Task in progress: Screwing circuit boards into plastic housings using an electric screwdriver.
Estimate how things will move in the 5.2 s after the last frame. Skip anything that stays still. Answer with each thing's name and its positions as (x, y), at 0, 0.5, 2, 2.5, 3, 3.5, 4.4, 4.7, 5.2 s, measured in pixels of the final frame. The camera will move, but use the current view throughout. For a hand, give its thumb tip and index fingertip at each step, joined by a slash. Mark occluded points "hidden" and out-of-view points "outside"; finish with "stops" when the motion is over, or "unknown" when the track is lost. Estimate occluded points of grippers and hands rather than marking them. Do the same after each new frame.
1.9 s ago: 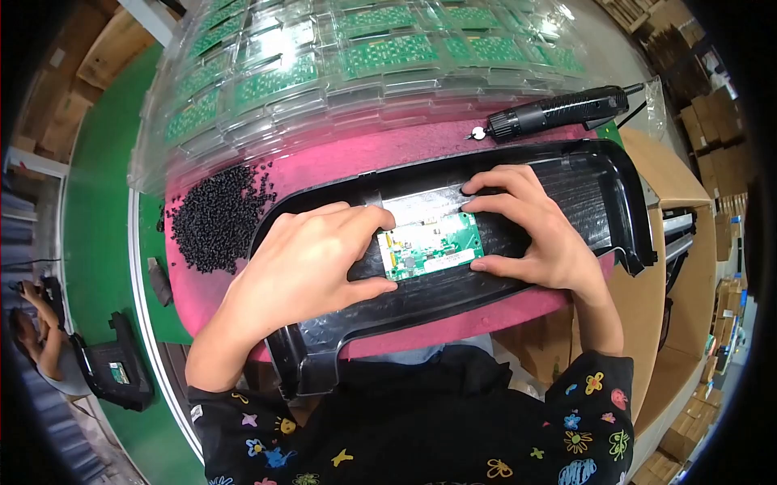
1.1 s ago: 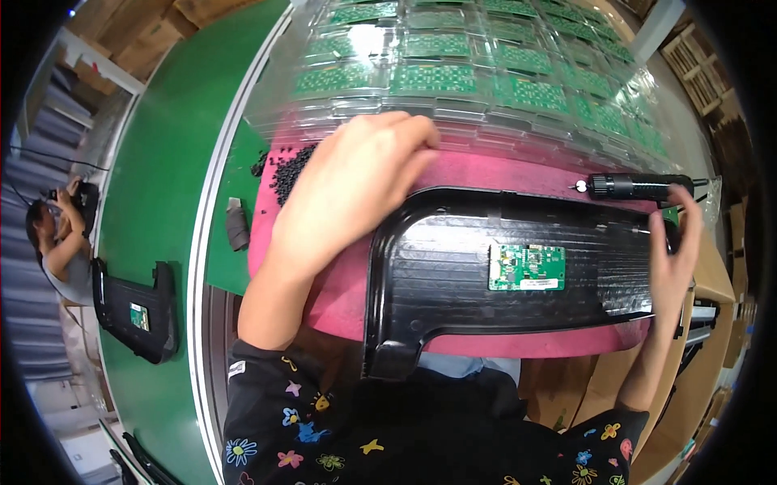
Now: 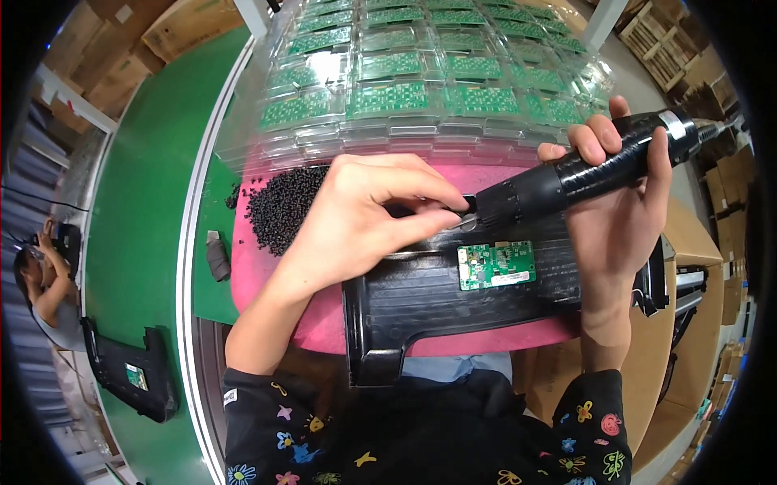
green circuit board: (497, 264) (497, 264) (517, 234) (520, 227) (524, 222) (518, 224) (495, 246) stops
black electric screwdriver: (583, 172) (591, 178) (615, 138) (610, 129) (603, 120) (609, 126) (563, 145) (544, 154) (520, 158)
left hand: (447, 222)/(457, 204) (466, 207)/(465, 205) (474, 219)/(476, 206) (482, 219)/(476, 210) (493, 247)/(493, 221) (483, 247)/(469, 234) (478, 212)/(473, 188) (454, 177)/(456, 170) (458, 202)/(458, 190)
right hand: (658, 134)/(609, 92) (680, 174)/(658, 145) (670, 136)/(633, 114) unknown

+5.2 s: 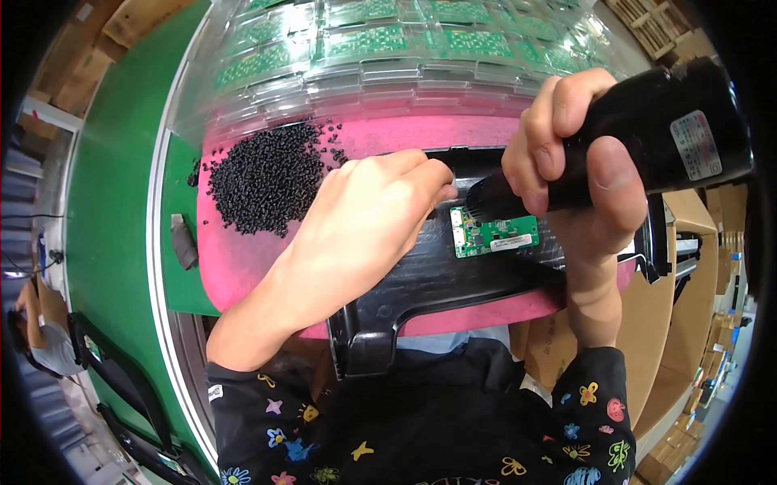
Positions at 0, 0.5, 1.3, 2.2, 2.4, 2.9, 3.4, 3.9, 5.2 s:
black plastic housing: (493, 239) (493, 239) (493, 239) (493, 239) (493, 239) (493, 239) (493, 239) (465, 251) (166, 254)
green circuit board: (494, 232) (494, 232) (494, 232) (494, 232) (494, 232) (494, 232) (494, 232) (494, 232) (110, 314)
black electric screwdriver: (601, 148) (599, 212) (596, 256) (591, 282) (598, 282) (671, 266) (643, 255) (643, 262) (563, 194)
left hand: (437, 196)/(436, 181) (433, 220)/(427, 210) (443, 231)/(461, 212) (442, 263)/(435, 244) (450, 266)/(443, 244) (467, 311)/(474, 197) (399, 184)/(412, 153) (394, 169)/(408, 134) (116, 352)/(80, 323)
right hand: (597, 144)/(551, 107) (673, 225)/(620, 157) (637, 316)/(600, 227) (677, 372)/(679, 287) (699, 351)/(695, 277) (720, 313)/(696, 239) (680, 296)/(649, 231) (665, 317)/(633, 236) unknown

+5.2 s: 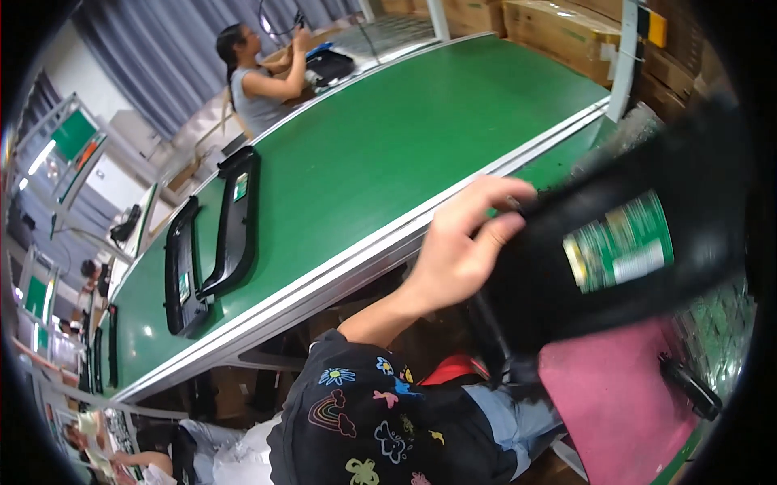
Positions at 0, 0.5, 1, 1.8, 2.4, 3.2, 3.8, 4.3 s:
black plastic housing: (613, 249) (434, 153) (420, 136) stops
green circuit board: (618, 241) (427, 151) (421, 141) stops
black plastic housing: hidden hidden hidden (684, 444) (610, 386) (597, 386) stops
green circuit board: hidden hidden hidden hidden (701, 312) (703, 264) (640, 358) (622, 359)
left hand: (515, 228)/(521, 192) (412, 166)/(421, 164) (432, 150)/(428, 130) (666, 273)/(675, 265) (623, 320)/(626, 310) (641, 308)/(663, 263) (607, 348)/(633, 327) (593, 350)/(618, 331)

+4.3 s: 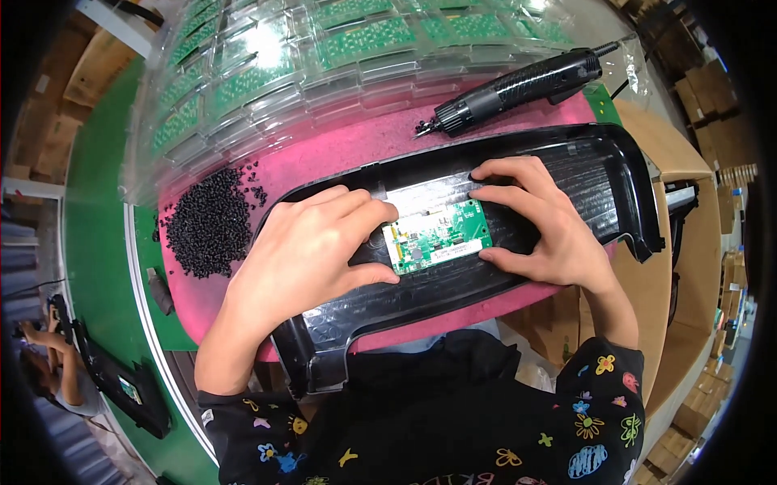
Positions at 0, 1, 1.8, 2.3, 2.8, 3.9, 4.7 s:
black electric screwdriver: (515, 92) (515, 92) (529, 111) (531, 178) (556, 222) (566, 129) (512, 205)
green circuit board: (437, 236) (432, 232) (402, 238) (402, 238) (402, 238) (435, 232) (434, 236)
left hand: (392, 276)/(389, 217) (392, 275)/(386, 211) (400, 227)/(377, 176) (376, 254)/(379, 246) (391, 233)/(395, 218) (403, 260)/(401, 241) (409, 254)/(406, 237)
right hand: (493, 251)/(482, 194) (576, 104)/(583, 61) (625, 41)/(571, 35) (702, 152)/(581, 63) unknown

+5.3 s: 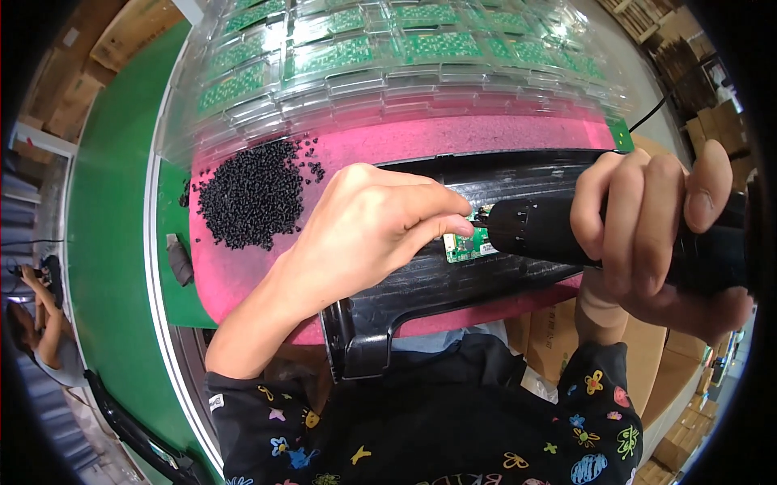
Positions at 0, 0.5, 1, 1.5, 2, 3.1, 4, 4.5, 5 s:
black electric screwdriver: (619, 235) (616, 223) (604, 180) (589, 142) (617, 201) (612, 238) (636, 275) (661, 231) (654, 213)
black plastic housing: (486, 242) (486, 242) (486, 242) (486, 242) (486, 242) (486, 242) (486, 242) (486, 242) (502, 242)
left hand: (456, 228)/(456, 207) (463, 218)/(461, 201) (424, 171)/(434, 164) (432, 201)/(433, 191) (459, 217)/(459, 197) (456, 210)/(437, 208) (469, 258)/(460, 235) (448, 250)/(403, 157) (409, 173)/(431, 145)
right hand: (714, 342)/(710, 214) (733, 312)/(715, 196) (689, 203)/(577, 121) (587, 160)/(510, 116) (740, 299)/(681, 156) (674, 328)/(585, 210) (717, 383)/(723, 268) (719, 288)/(655, 192) (700, 257)/(631, 179)

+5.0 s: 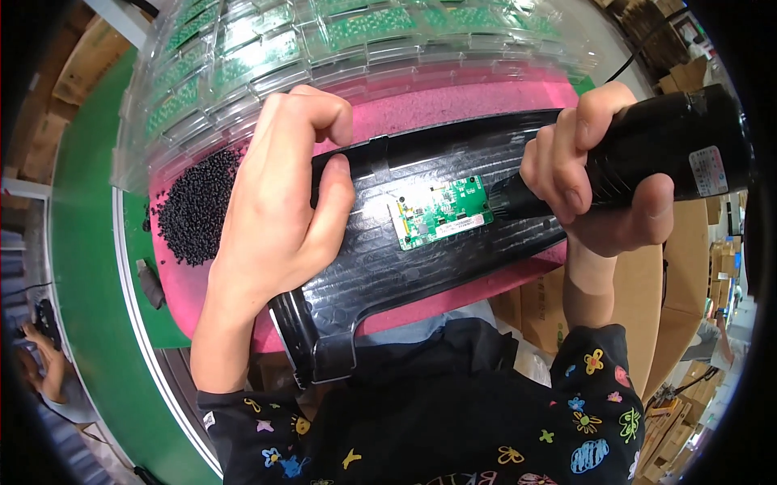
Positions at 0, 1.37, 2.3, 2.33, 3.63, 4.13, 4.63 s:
black electric screwdriver: (617, 158) (516, 77) stops
black plastic housing: (449, 219) hidden hidden hidden (56, 322) stops
black plastic housing: hidden (646, 199) (642, 201) (641, 202) (462, 219) (438, 212) (431, 227)
left hand: (328, 164)/(337, 130) (89, 281)/(82, 267) (68, 279)/(47, 278) (67, 282)/(45, 281) (376, 181)/(372, 148) (367, 171)/(353, 150) (369, 171)/(350, 142)
right hand: (680, 193)/(573, 118) (637, 194)/(648, 215) (601, 201)/(607, 214) (601, 201)/(606, 214) (605, 228)/(612, 212) outside outside

